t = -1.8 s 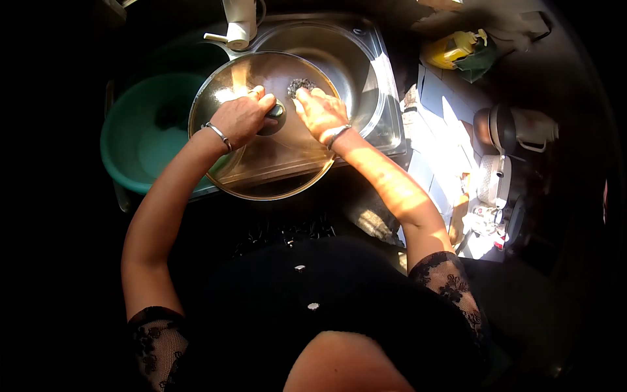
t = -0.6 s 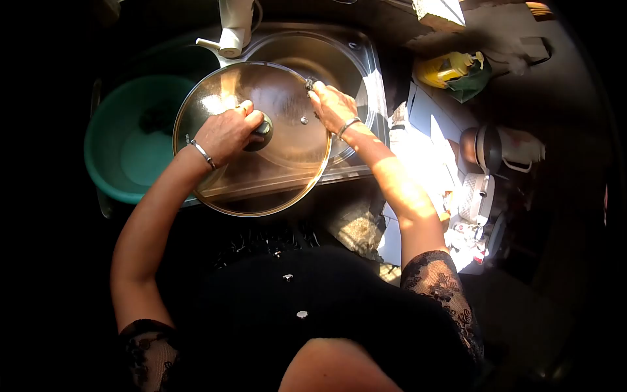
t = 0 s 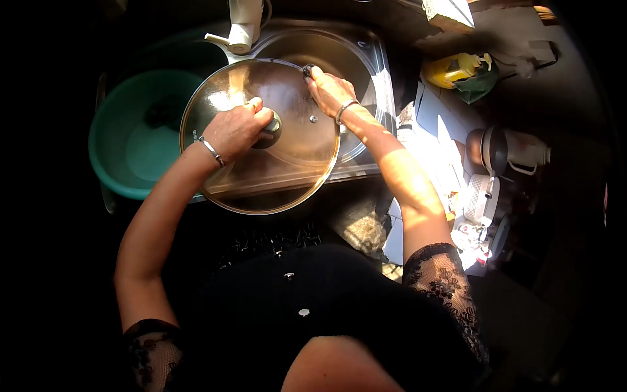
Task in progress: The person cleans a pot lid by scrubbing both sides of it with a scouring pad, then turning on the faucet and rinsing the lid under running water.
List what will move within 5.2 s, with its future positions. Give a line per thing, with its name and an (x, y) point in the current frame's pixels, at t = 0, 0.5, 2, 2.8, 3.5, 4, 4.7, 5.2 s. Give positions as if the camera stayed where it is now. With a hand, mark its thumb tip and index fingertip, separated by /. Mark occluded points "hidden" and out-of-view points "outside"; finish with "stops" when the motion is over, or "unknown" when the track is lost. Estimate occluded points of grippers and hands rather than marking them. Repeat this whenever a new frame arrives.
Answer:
steel wool scouring pad: (309, 72) (297, 68) (293, 92) (299, 136) (305, 105) (327, 138) (318, 74) (327, 82)
left hand: (266, 134)/(259, 122) (265, 134)/(260, 122) (265, 134)/(260, 122) (271, 127)/(258, 119) (274, 124)/(261, 116) (274, 125)/(262, 116) (270, 127)/(258, 116) (274, 117)/(262, 108)
right hand: (309, 81)/(316, 80) (297, 79)/(303, 77) (294, 98)/(300, 98) (294, 153)/(300, 148) (300, 120)/(306, 113) (322, 151)/(327, 150) (317, 84)/(323, 84) (325, 96)/(330, 94)

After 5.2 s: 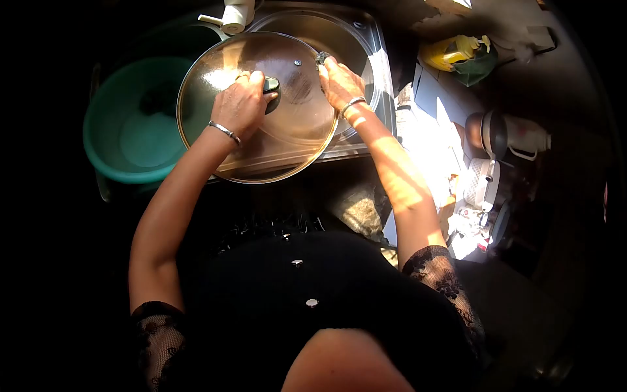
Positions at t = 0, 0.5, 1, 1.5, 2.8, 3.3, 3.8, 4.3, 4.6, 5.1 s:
steel wool scouring pad: (322, 60) (336, 71) (328, 100) (286, 112) (271, 64) (265, 72) (263, 107) (272, 106) (321, 79) (320, 117)
left hand: (269, 93)/(257, 85) (285, 85)/(267, 81) (281, 84)/(264, 80) (276, 83)/(261, 82) (259, 104)/(252, 82) (257, 100)/(252, 79) (256, 93)/(253, 85) (254, 95)/(255, 85) (253, 94)/(254, 86) (258, 92)/(259, 80)
right hand: (321, 73)/(326, 72) (329, 80)/(335, 80) (321, 115)/(329, 113) (283, 130)/(288, 125) (269, 83)/(274, 76) (266, 90)/(268, 82) (259, 132)/(259, 124) (264, 130)/(267, 123) (310, 92)/(317, 89) (310, 132)/(317, 126)

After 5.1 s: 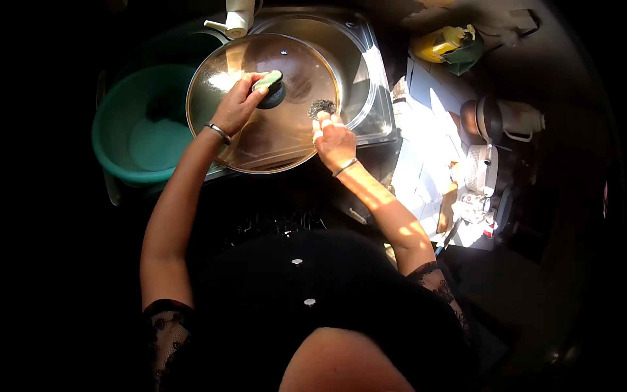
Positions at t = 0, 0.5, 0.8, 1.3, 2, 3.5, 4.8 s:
glass pot lid with green knob: (265, 101) (267, 102) (263, 102) (262, 101) (256, 102) (267, 103) (293, 95)
steel wool scouring pad: (322, 110) (346, 80) (343, 83) (343, 86) (284, 110) (220, 61) (331, 55)
left hand: (265, 88)/(264, 79) (269, 92)/(265, 75) (265, 98)/(262, 75) (198, 111)/(195, 114) (193, 92)/(203, 104) (199, 100)/(225, 115) (246, 103)/(255, 115)
right hand: (315, 125)/(321, 119) (343, 81)/(350, 80) (335, 86)/(345, 83) (333, 85)/(336, 85) (279, 129)/(285, 114) (223, 73)/(227, 68) (329, 62)/(337, 55)

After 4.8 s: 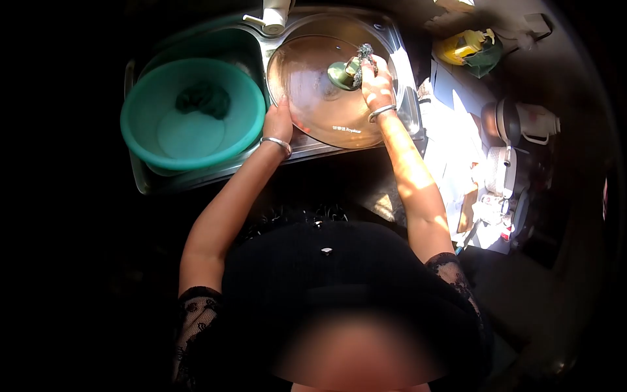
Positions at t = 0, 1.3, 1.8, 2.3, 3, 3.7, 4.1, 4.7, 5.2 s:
steel wool scouring pad: (365, 55) (320, 131) (319, 128) (297, 114) (316, 77) (362, 105) (353, 97) (349, 99) (315, 75)
left hand: (284, 96)/(292, 108) (264, 100)/(308, 111) (267, 99)/(309, 111) (265, 96)/(309, 108) (293, 112)/(304, 121) stops
right hand: (363, 61)/(370, 55) (324, 149)/(320, 136) (326, 146)/(315, 131) (305, 130)/(295, 117) (317, 95)/(317, 82) (354, 116)/(355, 106) (348, 112)/(350, 102) (344, 113)/(348, 108) (305, 90)/(309, 90)

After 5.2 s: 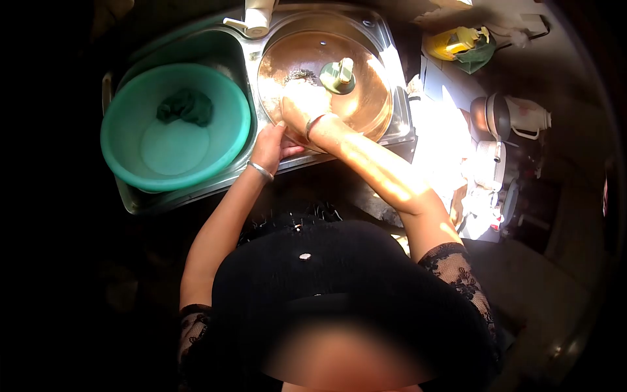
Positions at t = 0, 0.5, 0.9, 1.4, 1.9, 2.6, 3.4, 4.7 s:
steel wool scouring pad: (302, 80) (353, 36) (335, 66) (361, 133) (358, 127) (357, 123) (334, 107) (361, 75)
left hand: (283, 121)/(291, 126) (287, 123)/(292, 125) (275, 115)/(290, 125) (276, 112)/(290, 126) (278, 111)/(292, 118) stops
right hand: (291, 98)/(296, 96) (349, 40)/(356, 36) (334, 83)/(337, 69) (364, 150)/(363, 142) (363, 145)/(361, 137) (360, 141)/(361, 136) (344, 127)/(341, 118) (342, 86)/(348, 66)

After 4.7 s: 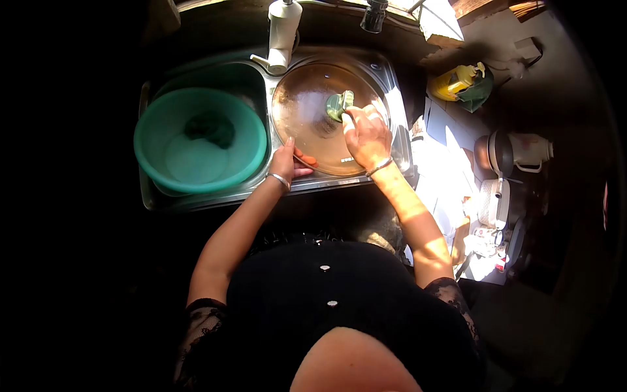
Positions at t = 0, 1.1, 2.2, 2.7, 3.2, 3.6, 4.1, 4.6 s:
steel wool scouring pad: (364, 114) (385, 139) (306, 87) (289, 89) (288, 93) (386, 131) (385, 137) (378, 153)
left hand: (288, 137)/(298, 151) (290, 137)/(298, 150) (277, 131)/(302, 142) (271, 122)/(310, 142) (274, 121)/(314, 138) (290, 128)/(303, 144) (285, 125)/(299, 141) (283, 129)/(297, 144)
right hand: (343, 120)/(349, 104) (360, 83)/(345, 77) (300, 107)/(297, 93) (291, 102)/(287, 92) (286, 113)/(282, 102) (379, 145)/(379, 132) (377, 145)/(380, 134) (377, 168)/(373, 157)

